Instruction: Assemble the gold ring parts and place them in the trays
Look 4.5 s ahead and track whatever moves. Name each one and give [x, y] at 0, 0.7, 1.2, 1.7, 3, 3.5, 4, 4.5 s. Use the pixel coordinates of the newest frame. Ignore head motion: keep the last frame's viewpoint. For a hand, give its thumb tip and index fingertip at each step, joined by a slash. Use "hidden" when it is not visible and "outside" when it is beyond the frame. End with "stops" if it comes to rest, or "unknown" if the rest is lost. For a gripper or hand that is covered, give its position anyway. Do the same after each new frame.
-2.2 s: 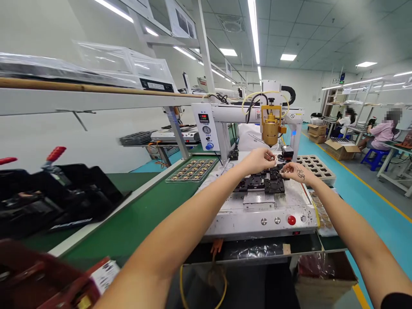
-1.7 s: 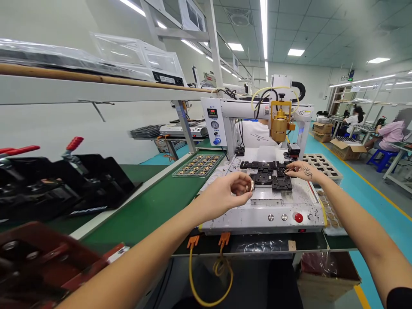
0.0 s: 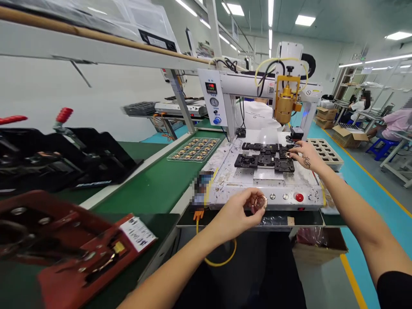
gold ring part: [259, 203] [265, 242] [268, 238] [265, 242] [266, 233] [265, 230] [253, 240] [253, 245]
gold ring part: [290, 154] [286, 146] stops
small tan disc: hidden hidden hidden hidden hidden [287, 228] [274, 237] [266, 243]
clear plastic strip of discs: [270, 221] [259, 221] [255, 222] [254, 223] [264, 219] stops
left hand: [260, 213]/[262, 203] [265, 250]/[269, 240] [267, 246]/[273, 233] [264, 250]/[270, 240] [266, 238]/[269, 228] [267, 238]/[268, 225] [250, 236]/[256, 229] [247, 244]/[257, 233]
right hand: [292, 155]/[292, 156] [290, 225]/[282, 221] [275, 227]/[271, 219] [276, 234]/[270, 234] [283, 230]/[279, 229] [287, 226]/[284, 221] [275, 232]/[278, 236] [267, 240]/[272, 249]

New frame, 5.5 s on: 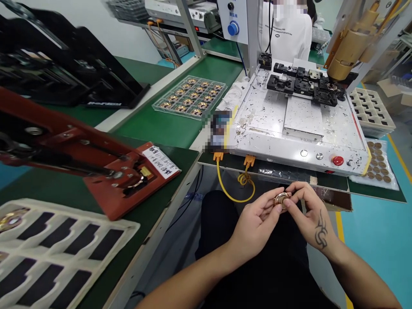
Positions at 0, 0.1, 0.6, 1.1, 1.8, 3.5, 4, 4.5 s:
gold ring part: [281, 200] [282, 199] [275, 195] [266, 198] [192, 177] [92, 201] stops
small tan disc: [282, 198] [283, 197] [275, 193] [266, 197] [202, 173] hidden hidden hidden
left hand: [282, 205]/[285, 189] [280, 205]/[284, 190] [272, 200]/[273, 195] [265, 199]/[265, 199] unknown
right hand: [288, 199]/[292, 206] [286, 200]/[290, 200] [277, 194]/[276, 192] [267, 207]/[263, 187] [198, 185]/[196, 166] unknown

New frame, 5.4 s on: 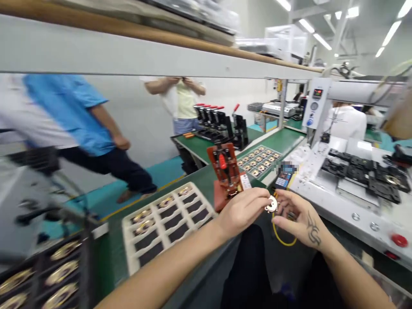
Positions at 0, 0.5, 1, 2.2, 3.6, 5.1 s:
gold ring part: [393, 179] [393, 179] [392, 176] [361, 201] [329, 248] [331, 245]
gold ring part: [272, 204] [388, 216] outside [393, 178] [388, 164] [388, 164]
clear plastic strip of discs: hidden [342, 232] [342, 232] [342, 232] [331, 229] [335, 231]
left hand: [263, 205]/[272, 206] [364, 186]/[375, 182] [398, 182]/[388, 175] [359, 211]/[364, 202] [327, 255]/[334, 249] [335, 247]/[333, 239]
right hand: [275, 218]/[275, 195] [378, 220]/[382, 209] outside [403, 181]/[399, 181] [342, 264]/[332, 254] [351, 248]/[349, 249]

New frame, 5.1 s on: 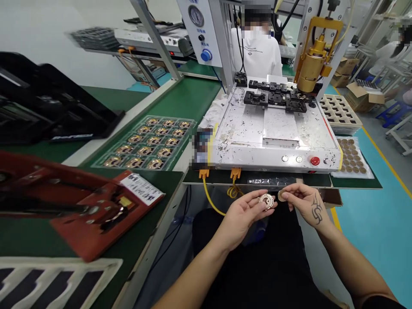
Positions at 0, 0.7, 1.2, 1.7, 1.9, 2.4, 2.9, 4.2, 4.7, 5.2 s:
gold ring part: [112, 217] [112, 217] [112, 217] [112, 217] [112, 217] [112, 217] [112, 217] [88, 221] hidden hidden
gold ring part: [267, 201] [266, 206] [268, 208] [268, 206] [263, 204] [248, 207] [197, 229] [74, 214] [17, 251] outside
small tan disc: [282, 196] [279, 205] [268, 208] [268, 205] [263, 203] [249, 204] [213, 218] [124, 194] hidden hidden
left hand: [269, 203]/[268, 192] [261, 205]/[268, 195] [263, 209]/[269, 196] [268, 213]/[269, 198] [262, 210]/[262, 194] [251, 212]/[252, 205] [204, 221]/[204, 209] [108, 222]/[102, 220] unknown
right hand: [282, 193]/[282, 193] [282, 200]/[285, 208] [274, 204]/[276, 211] [272, 206]/[277, 211] [268, 207]/[265, 203] [252, 207]/[252, 199] [225, 221]/[203, 212] [124, 204]/[122, 197] [99, 225]/[103, 214] unknown

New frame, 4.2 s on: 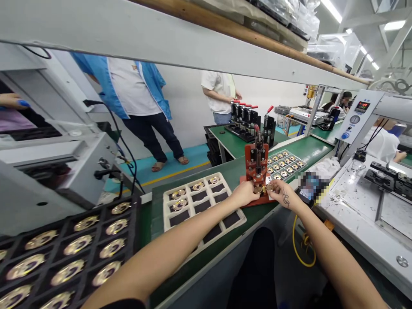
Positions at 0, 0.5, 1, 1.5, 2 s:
gold ring part: [257, 189] [215, 186] [216, 196] [239, 210] [253, 218]
gold ring part: [270, 186] [259, 189] stops
small tan disc: hidden [215, 185] [215, 196] [239, 210] [253, 218]
red toggle press lever: [257, 130] [257, 130] [262, 135] [262, 163] [262, 163]
left hand: [262, 196]/[260, 193] [220, 191]/[216, 184] [220, 198]/[217, 189] [243, 213]/[243, 204] [252, 221]/[249, 210]
right hand: [268, 191]/[268, 187] [259, 194]/[261, 190] [264, 122]/[252, 128] [259, 200]/[253, 197] [259, 214]/[254, 215]

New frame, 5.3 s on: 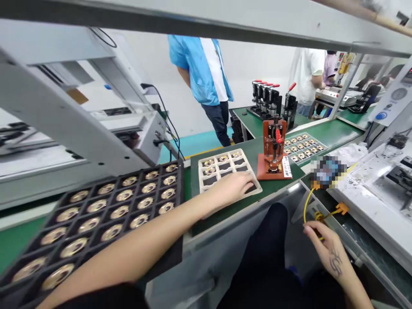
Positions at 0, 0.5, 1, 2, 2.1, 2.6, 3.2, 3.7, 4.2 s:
gold ring part: [250, 182] [208, 169] hidden hidden hidden hidden hidden hidden hidden
gold ring part: hidden hidden hidden outside outside outside outside [370, 263] [359, 256]
gold ring part: hidden hidden [219, 164] hidden hidden outside outside outside outside
clear plastic strip of discs: hidden hidden hidden [395, 256] [395, 256] [395, 256] [395, 256] [395, 256] [373, 237]
left hand: [249, 182]/[251, 184] [214, 166]/[211, 163] [225, 169]/[222, 171] outside outside outside outside [364, 272]/[374, 269] [355, 265]/[369, 263]

